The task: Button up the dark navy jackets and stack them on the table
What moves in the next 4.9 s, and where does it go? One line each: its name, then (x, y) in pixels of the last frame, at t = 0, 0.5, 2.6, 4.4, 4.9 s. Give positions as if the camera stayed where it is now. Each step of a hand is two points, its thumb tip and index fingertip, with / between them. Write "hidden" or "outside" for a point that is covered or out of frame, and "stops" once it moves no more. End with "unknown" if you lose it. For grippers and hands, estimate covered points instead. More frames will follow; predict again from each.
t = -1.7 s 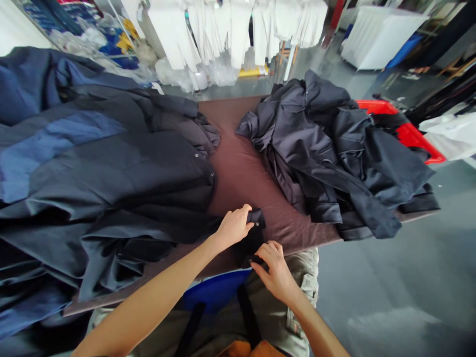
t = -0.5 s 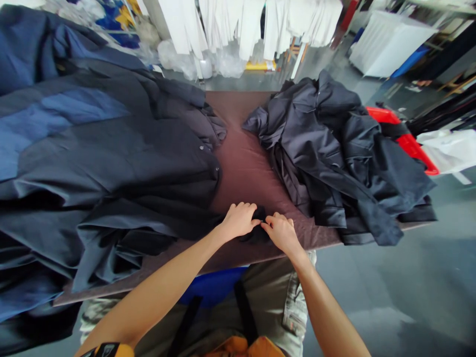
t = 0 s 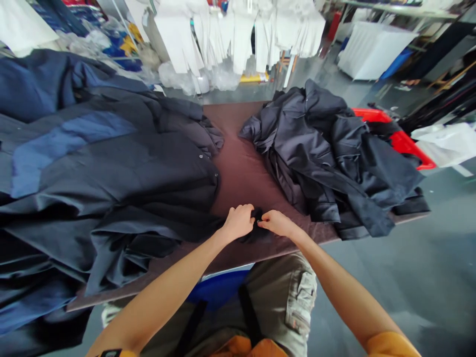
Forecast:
dark navy jacket with snap buttons: (141, 183) (135, 188) (134, 191) (130, 192) (129, 190)
left hand: (252, 218)/(253, 212) (256, 221)/(252, 219) (282, 205)/(283, 209) (274, 208)/(278, 214) (277, 206)/(280, 212)

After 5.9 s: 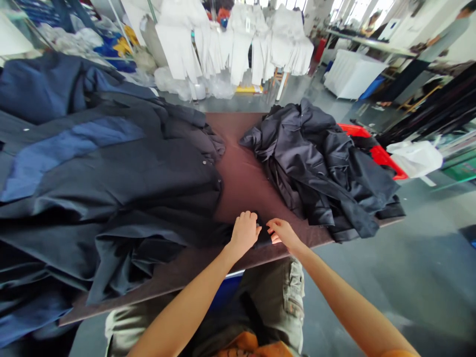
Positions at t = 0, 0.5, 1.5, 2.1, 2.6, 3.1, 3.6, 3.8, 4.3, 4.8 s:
dark navy jacket with snap buttons: (141, 188) (134, 200) (86, 263) (140, 328) (256, 306) (254, 281) outside outside outside (263, 329)
left hand: (258, 227)/(257, 222) (259, 237)/(262, 239) (71, 274)/(65, 262) (181, 315)/(190, 278) (224, 319)/(235, 302) (203, 204)/(198, 204) outside outside/(172, 343) outside outside
right hand: (268, 223)/(267, 226) (263, 238)/(261, 239) outside/(328, 325) unknown

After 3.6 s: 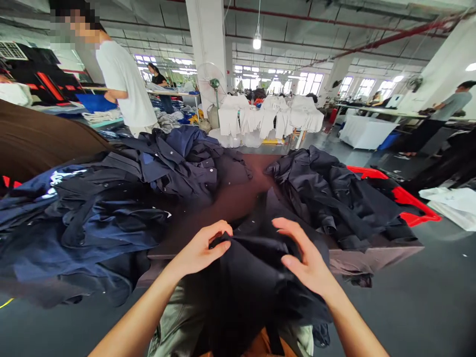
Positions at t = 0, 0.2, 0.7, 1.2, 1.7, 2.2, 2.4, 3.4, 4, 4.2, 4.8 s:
dark navy jacket with snap buttons: (264, 268) (264, 263) (271, 250) (270, 245) (263, 245) (260, 245) (259, 246) (263, 246) stops
left hand: (228, 244)/(229, 241) (226, 239)/(225, 239) (261, 265)/(265, 252) (240, 292)/(256, 294) (237, 286)/(242, 281) (229, 293)/(237, 289) (233, 295)/(233, 294) (239, 294)/(239, 292) (239, 297)/(242, 292) (245, 302)/(246, 294) (244, 296)/(246, 288)
right hand: (281, 258)/(277, 224) (256, 252)/(252, 258) (259, 250)/(259, 261) (274, 258)/(268, 250) (260, 276)/(249, 270) (243, 280)/(239, 265) (243, 289)/(235, 273) (245, 293)/(234, 283) (246, 289)/(237, 282) (248, 294)/(238, 287) (249, 285)/(243, 280)

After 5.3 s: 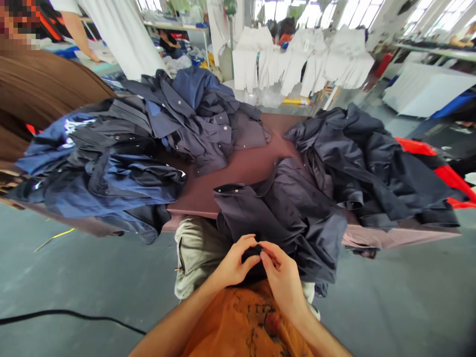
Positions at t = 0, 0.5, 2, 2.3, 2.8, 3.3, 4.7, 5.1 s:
dark navy jacket with snap buttons: (281, 213) (280, 212) (266, 217) stops
left hand: (258, 257)/(259, 247) (257, 256)/(252, 251) (251, 290)/(245, 283) (250, 287)/(243, 288) (248, 297)/(244, 294) (251, 289)/(249, 291) (259, 300)/(245, 308) (258, 297)/(245, 300)
right hand: (264, 253)/(258, 245) (265, 254)/(266, 242) (250, 285)/(258, 295) (248, 288)/(251, 296) (254, 293)/(262, 302) (254, 289)/(254, 298) (257, 305)/(262, 313) (254, 297)/(259, 307)

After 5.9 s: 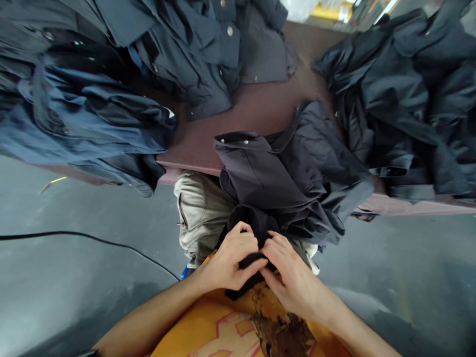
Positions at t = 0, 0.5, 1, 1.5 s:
dark navy jacket with snap buttons: (286, 178) (287, 179) (285, 170) (266, 156)
left hand: (266, 260)/(254, 263) (265, 265)/(252, 273) (259, 190)/(241, 205) (214, 104)/(215, 134)
right hand: (263, 264)/(262, 271) (268, 268)/(260, 263) (245, 200)/(255, 205) (214, 123)/(230, 135)

